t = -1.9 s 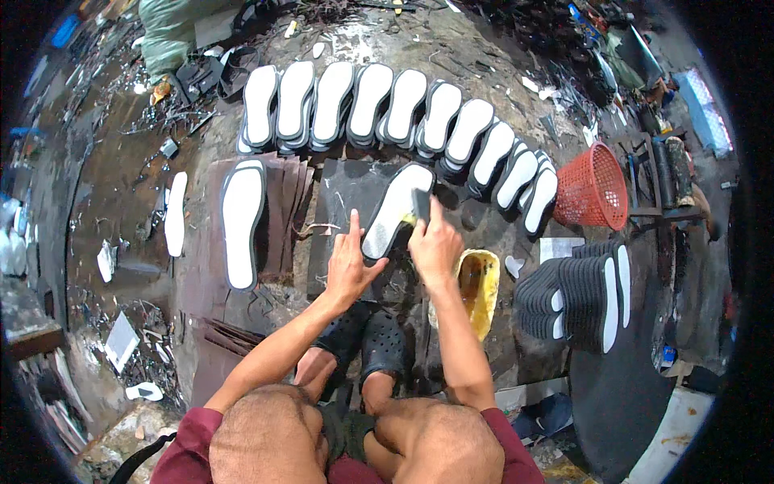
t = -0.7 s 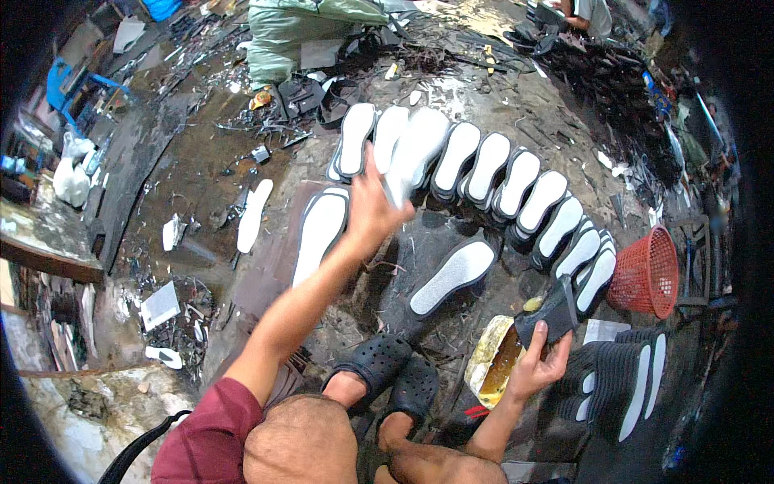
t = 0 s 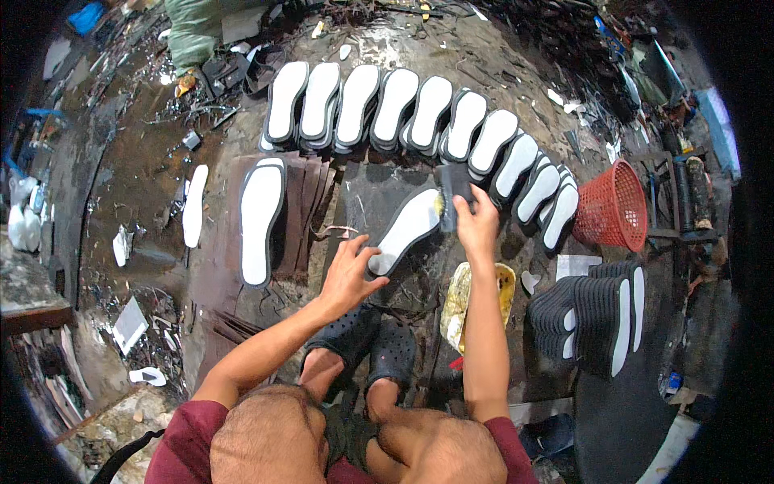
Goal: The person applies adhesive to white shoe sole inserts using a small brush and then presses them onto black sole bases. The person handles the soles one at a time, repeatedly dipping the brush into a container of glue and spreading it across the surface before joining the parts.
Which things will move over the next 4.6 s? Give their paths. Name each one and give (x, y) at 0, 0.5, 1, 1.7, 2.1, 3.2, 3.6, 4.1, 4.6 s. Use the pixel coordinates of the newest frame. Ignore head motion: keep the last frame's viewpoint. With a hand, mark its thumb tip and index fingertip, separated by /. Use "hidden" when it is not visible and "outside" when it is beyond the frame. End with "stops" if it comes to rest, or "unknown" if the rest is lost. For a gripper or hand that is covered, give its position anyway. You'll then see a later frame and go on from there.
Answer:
dark flat glue spreader: (453, 194) (394, 195) (363, 250) (416, 212) (425, 210) (527, 267) (516, 257) (485, 212) (382, 199)
black sole with white insert: (408, 230) (400, 229) (410, 220) (403, 231) (402, 230) (323, 83) (321, 99) stops
left hand: (382, 278)/(377, 251) (384, 279)/(381, 254) (336, 230)/(336, 212) (381, 276)/(362, 222) (379, 275)/(360, 222) (329, 128)/(282, 94) (321, 142)/(308, 121) (367, 182)/(358, 175) (394, 280)/(393, 259)
right hand: (458, 198)/(468, 184) (401, 203)/(388, 191) (386, 261)/(374, 249) (444, 215)/(424, 204) (451, 214)/(431, 204) (522, 273)/(532, 259) (512, 266)/(522, 250) (481, 224)/(499, 208) (398, 203)/(385, 199)

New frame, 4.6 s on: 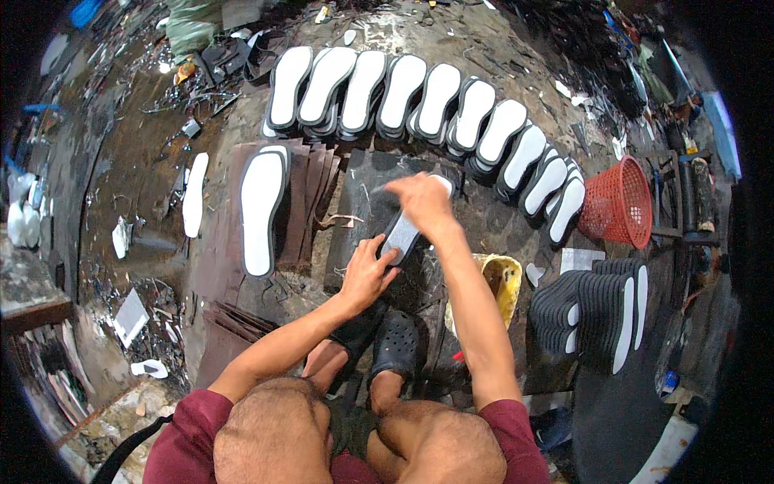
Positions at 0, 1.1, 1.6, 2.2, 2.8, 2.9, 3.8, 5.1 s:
dark flat glue spreader: (385, 189) (350, 268) (428, 179) (390, 245) (407, 271) (470, 263) (504, 255) (357, 246)
black sole with white insert: (408, 227) (410, 219) (412, 217) (413, 216) (409, 221) (406, 219) (354, 84) (354, 84)
left hand: (397, 271)/(396, 250) (324, 222)/(320, 199) (386, 272)/(368, 220) (378, 271)/(358, 217) (367, 276)/(368, 215) (383, 275)/(365, 212) (371, 181)/(350, 155) (326, 219)/(328, 210)
right hand: (402, 193)/(388, 188) (372, 285)/(360, 267) (452, 184)/(430, 175) (413, 256)/(401, 238) (430, 293)/(417, 268) (469, 278)/(475, 254) (499, 262)/(514, 246) (374, 257)/(365, 243)

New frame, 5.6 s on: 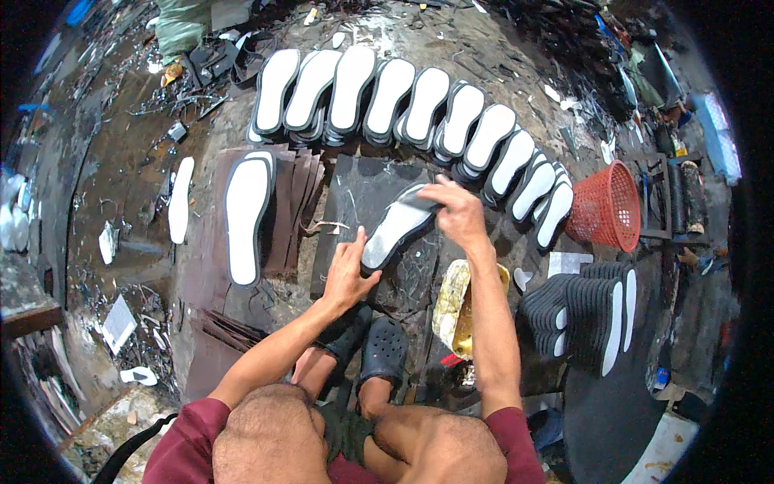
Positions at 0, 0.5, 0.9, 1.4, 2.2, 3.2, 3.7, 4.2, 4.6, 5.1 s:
dark flat glue spreader: (420, 197) (420, 202) (398, 214) (371, 255) (500, 269) (385, 205) (350, 280) (408, 200) (415, 213) (363, 275)
black sole with white insert: (397, 227) (395, 227) (397, 218) (397, 208) (401, 114) (392, 99) stops
left hand: (376, 275)/(359, 227) (371, 276)/(356, 231) (380, 264)/(364, 218) (358, 262)/(333, 225) (390, 172)/(348, 117) (358, 283)/(364, 265) (314, 241)/(314, 224) (373, 282)/(359, 232) (368, 280)/(361, 238) (319, 238)/(315, 214)
right hand: (445, 206)/(425, 192) (445, 207)/(424, 198) (407, 232)/(404, 208) (396, 263)/(381, 247) (493, 281)/(506, 266) (406, 216)/(393, 204) (367, 291)/(358, 277) (428, 201)/(409, 195) (433, 232)/(419, 215) (392, 291)/(379, 272)

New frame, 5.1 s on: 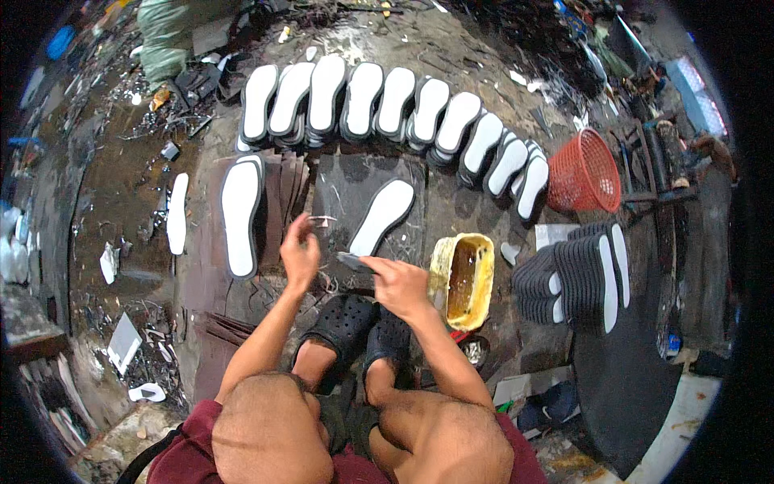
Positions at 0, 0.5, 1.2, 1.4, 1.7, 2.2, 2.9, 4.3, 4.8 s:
dark flat glue spreader: (353, 261) (497, 253) (515, 267) (517, 259) (522, 266) (517, 276) (466, 267) (410, 187) (330, 210)
black sole with white insert: (381, 218) (399, 134) (400, 99) stops
small stack of black and white soles: (242, 215) (242, 215) (237, 219) (253, 213) (285, 191) (375, 217) (377, 218) (381, 224) (377, 215)
left hand: (310, 234)/(304, 212) (394, 186)/(355, 139) (229, 192)/(191, 173) (262, 217)/(227, 202) (299, 224)/(246, 178) (370, 243)/(359, 196) (361, 247)/(354, 196) (372, 272)/(364, 255) (373, 269)/(366, 250)
right hand: (382, 274)/(368, 257) (491, 262)/(499, 255) (509, 271)/(518, 260) (509, 265)/(518, 253) (513, 273)/(527, 259) (514, 284)/(528, 276) (459, 282)/(467, 266) (408, 191)/(422, 186) (373, 195)/(355, 187)

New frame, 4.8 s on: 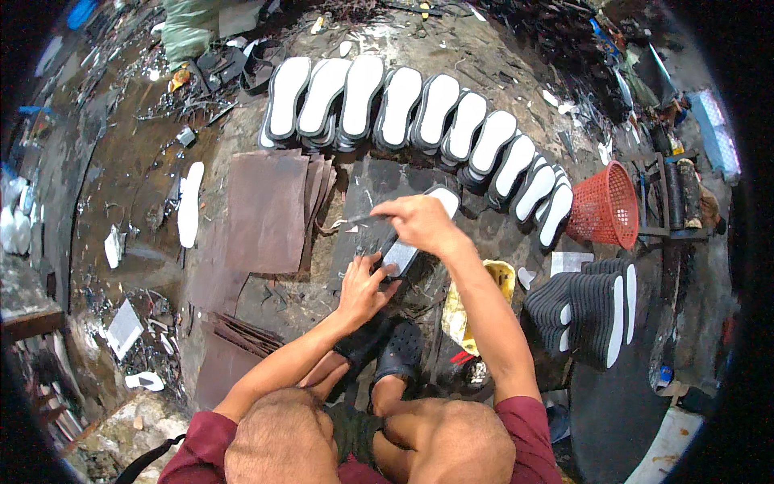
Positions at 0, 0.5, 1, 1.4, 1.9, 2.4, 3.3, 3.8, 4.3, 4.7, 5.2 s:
dark flat glue spreader: (360, 220) (448, 206) (434, 206) (413, 196) (413, 208) (392, 258) (544, 286) (544, 275) (453, 188) (431, 182) (353, 271)
small stack of black and white soles: (415, 237) (431, 234) (431, 234) (431, 234) (431, 234) (431, 234) hidden hidden hidden hidden hidden
black sole with white insert: (412, 234) (416, 233) (427, 224) (422, 227) (423, 220) (425, 219) (439, 193) (474, 125) stops
black sole with white insert: hidden hidden hidden hidden hidden hidden (463, 238) (463, 238) (421, 239) (417, 232) (428, 232)
left hand: (396, 283)/(393, 264) (397, 284)/(392, 266) (406, 274)/(403, 254) (406, 277)/(403, 257) (403, 273)/(402, 254) (395, 231)/(406, 207) (422, 244)/(394, 180) (442, 204)/(443, 168) (392, 284)/(387, 263) (401, 280)/(398, 257) (333, 229)/(327, 210)
right hand: (407, 211)/(390, 200) (471, 209)/(453, 202) (440, 233)/(443, 210) (434, 210)/(420, 200) (429, 222)/(417, 206) (405, 267)/(392, 256) (539, 295)/(550, 284) (536, 283)/(547, 270) (445, 196)/(446, 180) (443, 205)/(433, 187) (372, 283)/(363, 270)

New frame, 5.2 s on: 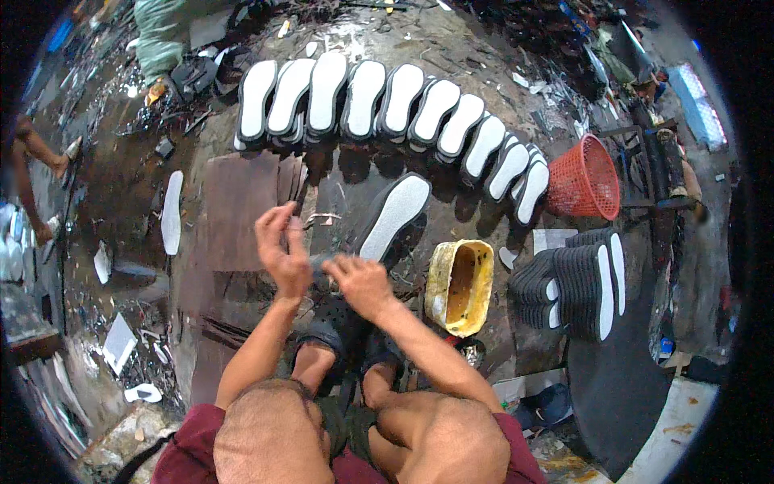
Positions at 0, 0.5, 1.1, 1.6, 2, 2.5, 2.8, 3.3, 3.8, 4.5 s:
dark flat glue spreader: (324, 263) (409, 181) (389, 227) (374, 203) (354, 256) (506, 244) (521, 266) (520, 271) (524, 236) (403, 172)
black sole with white insert: (393, 218) (391, 218) (388, 216) (389, 206) (389, 204) (390, 190) (396, 182) (464, 126) stops
black sole with white insert: hidden hidden hidden hidden hidden (403, 232) (403, 232) (403, 232) (409, 225) (377, 218)
left hand: (296, 222)/(289, 205) (374, 269)/(351, 220) (368, 264)/(343, 213) (371, 260)/(337, 214) (301, 229)/(287, 208) (377, 244)/(341, 191) (387, 233)/(350, 193) (443, 178)/(437, 136) (382, 262)/(385, 232) (371, 268)/(369, 242)
right hand: (344, 273)/(334, 261) (429, 190)/(409, 183) (402, 237)/(391, 217) (390, 221)/(379, 202) (369, 269)/(355, 254) (499, 261)/(508, 243) (511, 275)/(522, 261) (513, 280)/(523, 270) (516, 247)/(521, 240) (404, 181)/(405, 165)

